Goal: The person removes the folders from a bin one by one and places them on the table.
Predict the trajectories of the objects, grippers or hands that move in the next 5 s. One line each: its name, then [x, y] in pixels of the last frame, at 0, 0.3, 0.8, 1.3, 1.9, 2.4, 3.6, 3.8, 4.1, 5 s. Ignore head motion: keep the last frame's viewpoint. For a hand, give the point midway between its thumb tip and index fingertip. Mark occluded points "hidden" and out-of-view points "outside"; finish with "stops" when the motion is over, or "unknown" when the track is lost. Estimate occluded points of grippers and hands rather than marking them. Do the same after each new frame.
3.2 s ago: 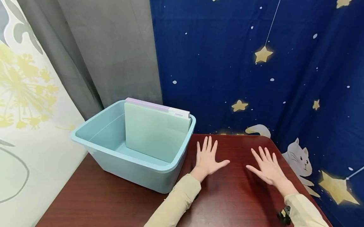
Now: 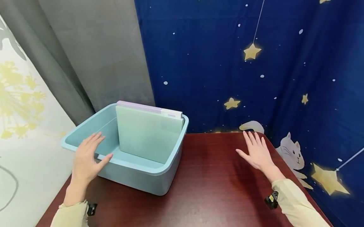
left hand: [104, 146] [97, 145] [94, 144] [90, 147] stops
right hand: [238, 142] [234, 139] [229, 135] [221, 132] [208, 126] [201, 122] [176, 119] [174, 118] [172, 119] [168, 122]

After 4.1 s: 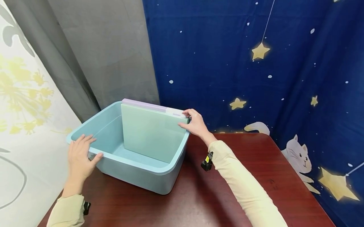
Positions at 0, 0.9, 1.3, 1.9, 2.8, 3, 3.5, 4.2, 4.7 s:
mint green folder: [153, 134] [151, 134] [151, 134] [151, 130] [157, 106] [158, 103] [160, 98] [173, 85] [187, 77]
right hand: [177, 119] [173, 122] [169, 123] [170, 117] [183, 103] [186, 101] [192, 100] [210, 95] [226, 92]

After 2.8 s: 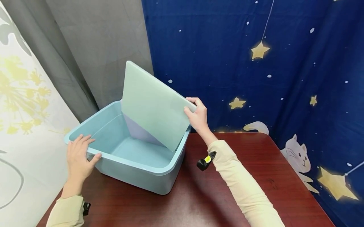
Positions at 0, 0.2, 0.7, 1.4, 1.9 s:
mint green folder: [156, 106] [157, 103] [159, 98] [172, 85] [186, 76]
right hand: [183, 103] [186, 101] [191, 99] [209, 95] [226, 92]

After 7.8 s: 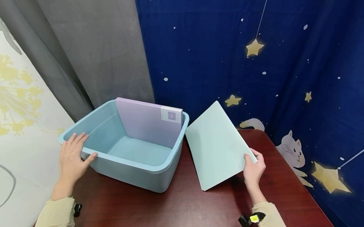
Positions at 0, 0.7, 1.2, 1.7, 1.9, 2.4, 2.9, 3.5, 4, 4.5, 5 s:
mint green folder: [217, 146] [213, 153] [210, 157] [210, 159] stops
right hand: [245, 151] [239, 157] [236, 161] [235, 163] [235, 165] [235, 167] [234, 162] [231, 156] [228, 150] [223, 140] [211, 126]

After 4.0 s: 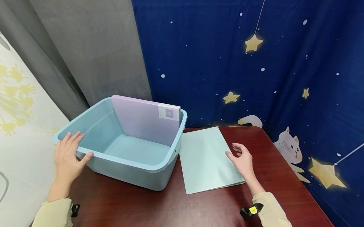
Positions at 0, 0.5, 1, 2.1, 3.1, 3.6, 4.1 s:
right hand: [227, 148] [221, 137] [210, 124] [188, 102] [176, 102] [171, 106] [168, 107]

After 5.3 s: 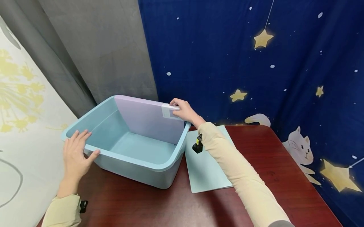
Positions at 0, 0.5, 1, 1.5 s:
lavender folder with white label: [150, 120] [151, 119] [152, 118] [153, 109]
right hand: [168, 108] [170, 106] [171, 102] [176, 95]

